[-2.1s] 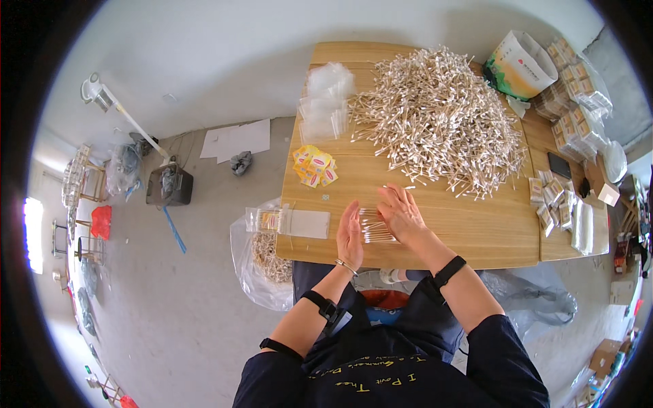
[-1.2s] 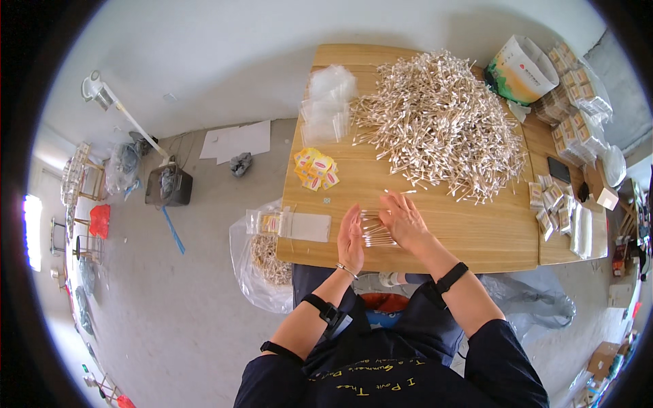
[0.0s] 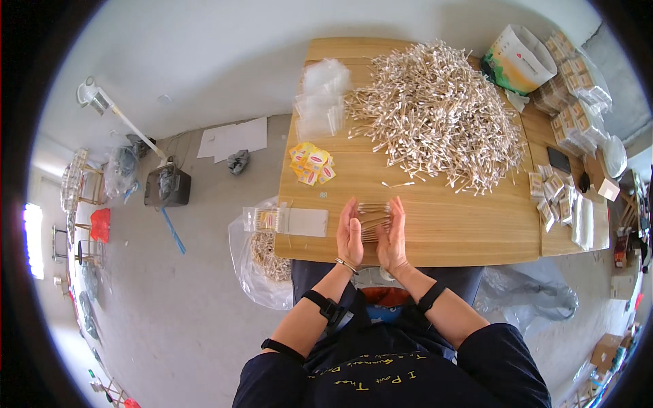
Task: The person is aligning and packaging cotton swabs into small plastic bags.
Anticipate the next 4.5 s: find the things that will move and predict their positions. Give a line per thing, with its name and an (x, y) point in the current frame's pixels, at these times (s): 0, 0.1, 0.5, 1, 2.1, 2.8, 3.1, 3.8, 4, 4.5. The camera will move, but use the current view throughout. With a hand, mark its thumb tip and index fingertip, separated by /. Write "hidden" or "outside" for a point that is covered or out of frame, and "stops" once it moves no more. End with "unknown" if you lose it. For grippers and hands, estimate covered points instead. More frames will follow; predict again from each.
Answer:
bunch of cotton swabs: (373, 222) (372, 223) (366, 227) (370, 225) (371, 230) (364, 230) (365, 228) (350, 220) stops
right hand: (381, 227)/(392, 200) (378, 228)/(388, 200) (362, 245)/(374, 211) (377, 220)/(378, 194) (390, 226)/(381, 210) (367, 247)/(377, 213) (359, 248)/(375, 214) (347, 236)/(363, 205) (344, 234)/(360, 202) (364, 210)/(368, 190)

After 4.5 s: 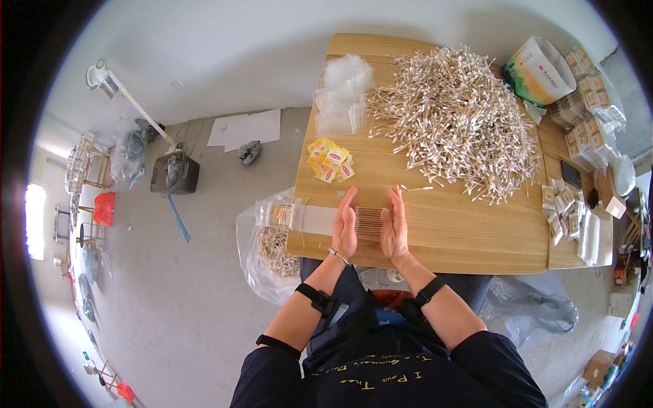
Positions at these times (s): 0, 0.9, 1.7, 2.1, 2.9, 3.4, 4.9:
left hand: (346, 208)/(353, 190) (344, 209)/(351, 190) (345, 207)/(353, 190) (351, 222)/(349, 206) (372, 257)/(364, 227) (377, 253)/(362, 223) (360, 235)/(362, 211)
right hand: (382, 211)/(388, 192) (375, 234)/(385, 202) (358, 240)/(375, 207) (355, 248)/(375, 206) (366, 240)/(374, 206) (365, 242)/(374, 206) (360, 247)/(373, 206)

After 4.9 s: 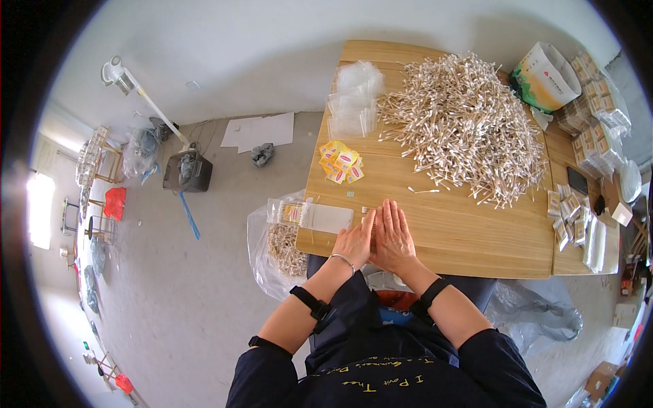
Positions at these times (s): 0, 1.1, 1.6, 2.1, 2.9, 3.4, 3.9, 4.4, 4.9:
bunch of cotton swabs: (369, 217) (368, 221) (370, 225) (371, 228) (367, 224) (359, 224) (329, 219) stops
left hand: (368, 235)/(370, 212) (368, 231)/(371, 212) (362, 223)/(363, 205) (363, 220)/(364, 206) (357, 209)/(356, 194) (342, 206)/(353, 194) (316, 203)/(325, 190) (309, 201)/(322, 189) (317, 201)/(322, 191)

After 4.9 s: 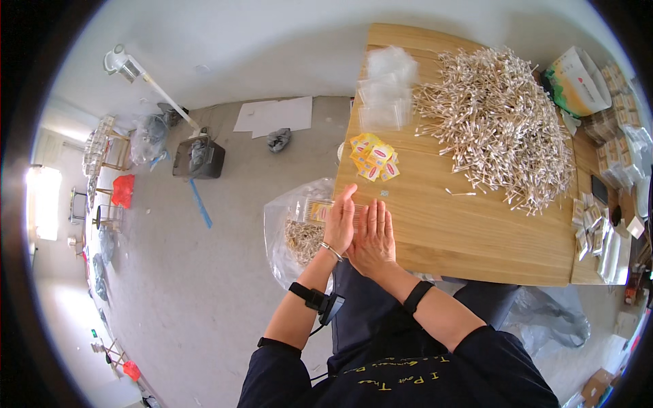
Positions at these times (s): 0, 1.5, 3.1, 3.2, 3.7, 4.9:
bunch of cotton swabs: (357, 216) (326, 213) (328, 211) (326, 211) (319, 209) (315, 208)
left hand: (347, 200)/(351, 187) (303, 197)/(318, 186) (307, 221)/(317, 224) (319, 215)/(325, 220) (324, 204)/(328, 203) (324, 208)/(326, 206)
right hand: (347, 240)/(366, 209) (339, 216)/(356, 187) (330, 211)/(334, 191) (329, 212)/(334, 189) (324, 215)/(329, 192) (316, 210)/(323, 194)

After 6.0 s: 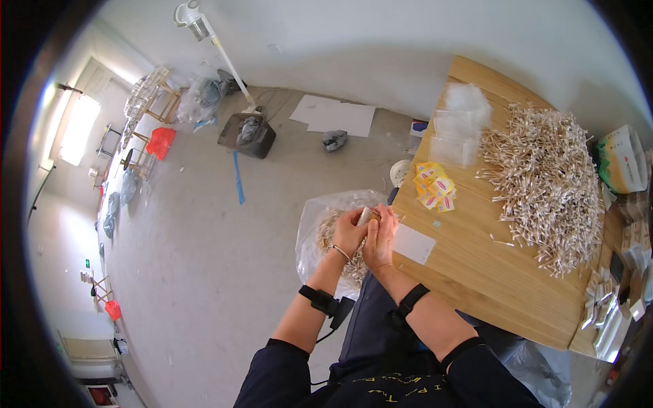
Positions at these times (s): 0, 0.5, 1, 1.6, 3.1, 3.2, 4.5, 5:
bunch of cotton swabs: (367, 216) (365, 216) (337, 211) (404, 241) (495, 289) (495, 289) (497, 293) (485, 279)
small clear bag with yellow label: (366, 216) (365, 215) (337, 211) (404, 241) (495, 289) (495, 289) (498, 292) (485, 279)
left hand: (375, 218)/(372, 210) (372, 214)/(367, 220) (346, 207)/(345, 206) (418, 235)/(417, 228) (502, 307)/(500, 300) (502, 306)/(500, 300) (496, 303)/(500, 290) (486, 288)/(491, 276)
right hand: (373, 221)/(380, 205) (367, 225)/(384, 206) (362, 217)/(385, 197) (449, 215)/(421, 228) (504, 299)/(510, 293) (505, 300)/(510, 294) (508, 303)/(514, 292) (496, 285)/(497, 282)

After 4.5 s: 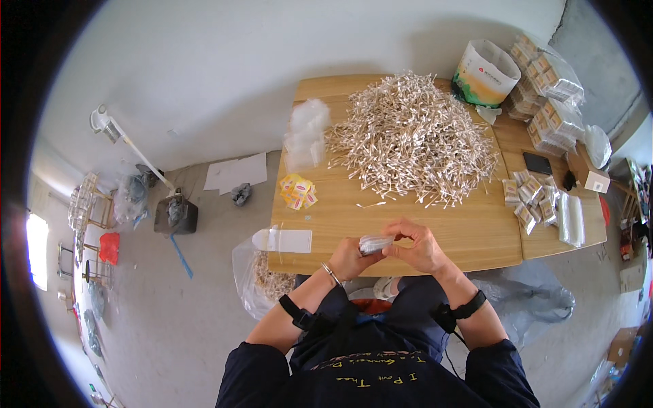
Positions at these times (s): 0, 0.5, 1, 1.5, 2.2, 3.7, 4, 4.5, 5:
left hand: (384, 255)/(384, 243) (383, 249)/(384, 238) (372, 241)/(375, 240) (374, 241)/(374, 235) (373, 245)/(374, 244) (374, 242)/(371, 236) (374, 241)/(372, 241) (373, 239)/(373, 241) (369, 242)/(369, 235)

